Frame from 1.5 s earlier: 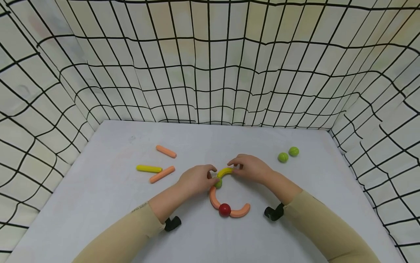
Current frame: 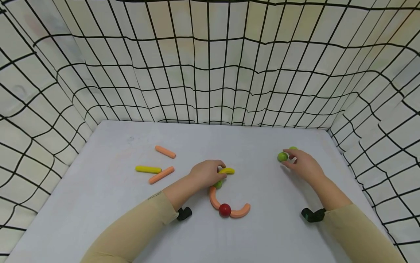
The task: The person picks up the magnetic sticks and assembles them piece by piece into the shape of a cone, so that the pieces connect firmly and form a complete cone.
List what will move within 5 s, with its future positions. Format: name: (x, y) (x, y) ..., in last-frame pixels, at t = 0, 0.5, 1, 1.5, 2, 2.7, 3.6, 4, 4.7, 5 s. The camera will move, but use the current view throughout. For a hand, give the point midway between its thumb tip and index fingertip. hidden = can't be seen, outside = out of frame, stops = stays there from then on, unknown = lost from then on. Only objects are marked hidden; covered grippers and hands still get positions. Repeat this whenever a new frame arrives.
green magnetic ball: (282, 157) (282, 157) (280, 159) (273, 163) (261, 167) (244, 170) (237, 167) stops
right hand: (274, 157) (273, 157) (271, 159) (263, 163) (252, 167) (235, 171) (229, 169) (232, 169) (234, 184) (234, 194)

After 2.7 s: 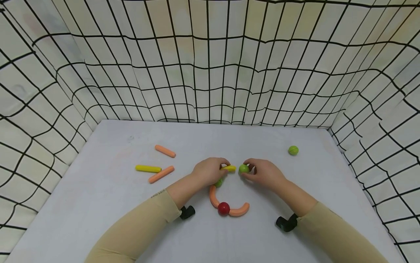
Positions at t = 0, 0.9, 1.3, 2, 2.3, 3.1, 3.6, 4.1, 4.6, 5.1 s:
red magnetic ball: (224, 208) (225, 206) (224, 205) (224, 205) (224, 205) (224, 205) (227, 204) (234, 198) stops
curved orange magnetic stick: (241, 211) (242, 207) (241, 207) (241, 207) (241, 207) (240, 206) (241, 202) (245, 190) (245, 188) (246, 187)
green magnetic ball: (244, 169) (237, 167) (237, 168) (237, 168) (237, 168) (238, 168) (236, 169) stops
right hand: (235, 171) (229, 169) (232, 168) (234, 183) (234, 193) (234, 205) (236, 198) (237, 187) stops

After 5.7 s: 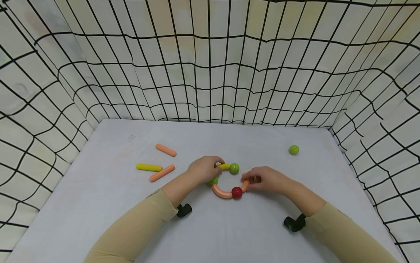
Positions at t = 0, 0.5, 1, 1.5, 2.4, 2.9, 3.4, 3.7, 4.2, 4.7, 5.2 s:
curved yellow magnetic stick: (223, 167) (223, 167) (223, 167) (223, 167) (223, 166) (223, 165) (223, 166) (220, 167) (216, 168) (215, 169) (213, 171)
curved orange magnetic stick: (245, 184) (245, 181) (244, 179) (244, 179) (244, 179) (243, 179) (243, 178) (242, 176) (238, 173) stops
green magnetic ball: (234, 169) (234, 169) (234, 169) (234, 168) (234, 168) (234, 167) (233, 167) (231, 167) (226, 165) stops
left hand: (215, 167) (214, 167) (214, 167) (214, 167) (214, 166) (214, 166) (214, 167) (212, 168) (208, 170) stops
right hand: (235, 184) (235, 180) (235, 174) (234, 174) (234, 171) (232, 172) (231, 172) (230, 170) stops

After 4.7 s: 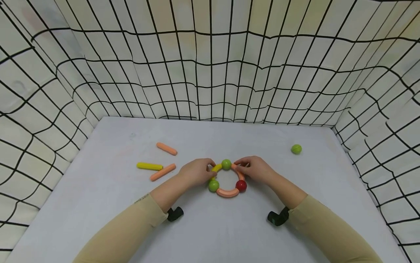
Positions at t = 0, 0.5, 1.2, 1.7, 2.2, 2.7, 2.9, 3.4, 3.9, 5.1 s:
straight orange magnetic stick: (163, 172) (163, 172) (163, 172) (163, 172) (163, 172) (163, 172) (163, 172) (163, 172) (168, 170) (186, 165)
left hand: (208, 171) (208, 170) (208, 176) (207, 176) (188, 168) (170, 163) (167, 163) (165, 166) (167, 166) (185, 160)
right hand: (226, 167) (229, 168) (233, 178) stops

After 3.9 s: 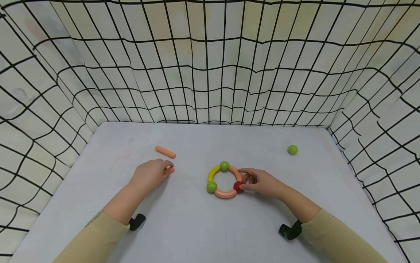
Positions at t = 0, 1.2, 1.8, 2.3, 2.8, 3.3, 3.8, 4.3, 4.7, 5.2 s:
straight orange magnetic stick: (167, 172) (184, 166) (197, 160) (210, 157) (221, 156) (226, 155) stops
left hand: (165, 169) (183, 163) (195, 156) (206, 152) (215, 151) (219, 151) (219, 152) (214, 152) (206, 164) (202, 181)

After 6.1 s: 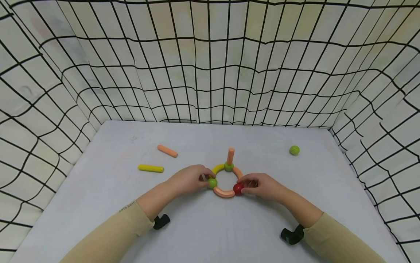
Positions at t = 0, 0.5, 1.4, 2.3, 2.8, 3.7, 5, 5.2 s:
straight yellow magnetic stick: (151, 169) (151, 169) (151, 169) (151, 169) (151, 169) (155, 168) (166, 165) (171, 164)
left hand: (205, 181) (203, 180) (202, 179) (172, 167) (154, 165) (152, 169) (163, 169) (168, 169)
right hand: (232, 187) (231, 183) (231, 175) stops

